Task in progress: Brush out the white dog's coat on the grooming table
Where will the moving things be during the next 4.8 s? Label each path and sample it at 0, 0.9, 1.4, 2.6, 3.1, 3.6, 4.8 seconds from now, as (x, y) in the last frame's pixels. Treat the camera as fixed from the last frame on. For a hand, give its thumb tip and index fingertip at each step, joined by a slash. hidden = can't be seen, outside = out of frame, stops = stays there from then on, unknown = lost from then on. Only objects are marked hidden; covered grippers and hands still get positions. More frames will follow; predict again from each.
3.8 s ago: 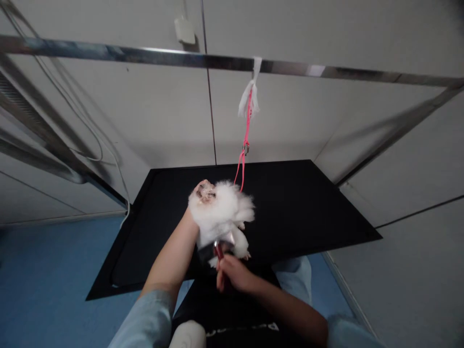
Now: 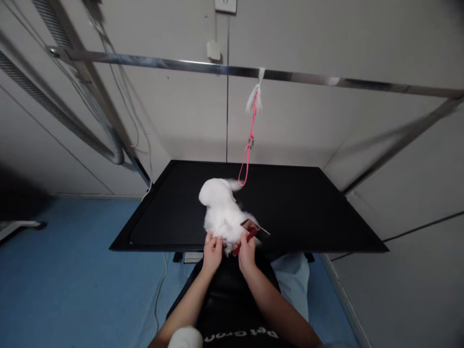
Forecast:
red-handled slicker brush: (248, 235) (244, 221) (264, 230) (270, 218) (257, 222) (258, 214) (231, 211)
small fluffy white dog: (223, 211) (223, 204) (225, 211) (229, 205) (224, 205) (219, 201) (216, 201)
right hand: (242, 230)/(241, 234) (234, 221)/(234, 221) (261, 235)/(265, 236) (263, 220)/(262, 218) (256, 225)/(254, 224) (263, 212)/(261, 211) (237, 204)/(238, 205)

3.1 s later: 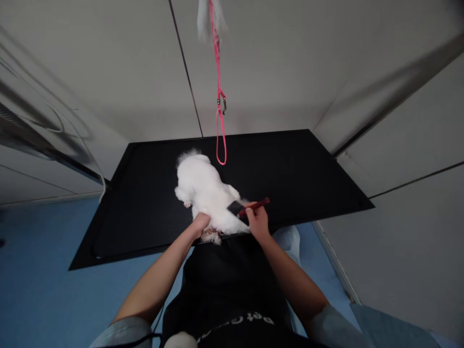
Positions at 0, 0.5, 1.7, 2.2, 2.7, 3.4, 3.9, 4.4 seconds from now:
red-handled slicker brush: (246, 209) (246, 204) (213, 202) (216, 213) (215, 211) (236, 256) (248, 263) (223, 195)
small fluffy white dog: (206, 191) (198, 189) (194, 190) (186, 196) (201, 197) (203, 165) hidden hidden
left hand: (217, 215)/(218, 210) (201, 200)/(203, 202) (196, 206)/(197, 207) (174, 203)/(174, 205) (201, 193)/(202, 198) (213, 176)/(214, 170) unknown
right hand: (245, 213)/(243, 212) (251, 200)/(249, 199) (219, 193)/(221, 193) (205, 205)/(207, 203) (202, 211)/(204, 217) (227, 252)/(231, 261) (237, 261)/(242, 271) (228, 194)/(229, 190)

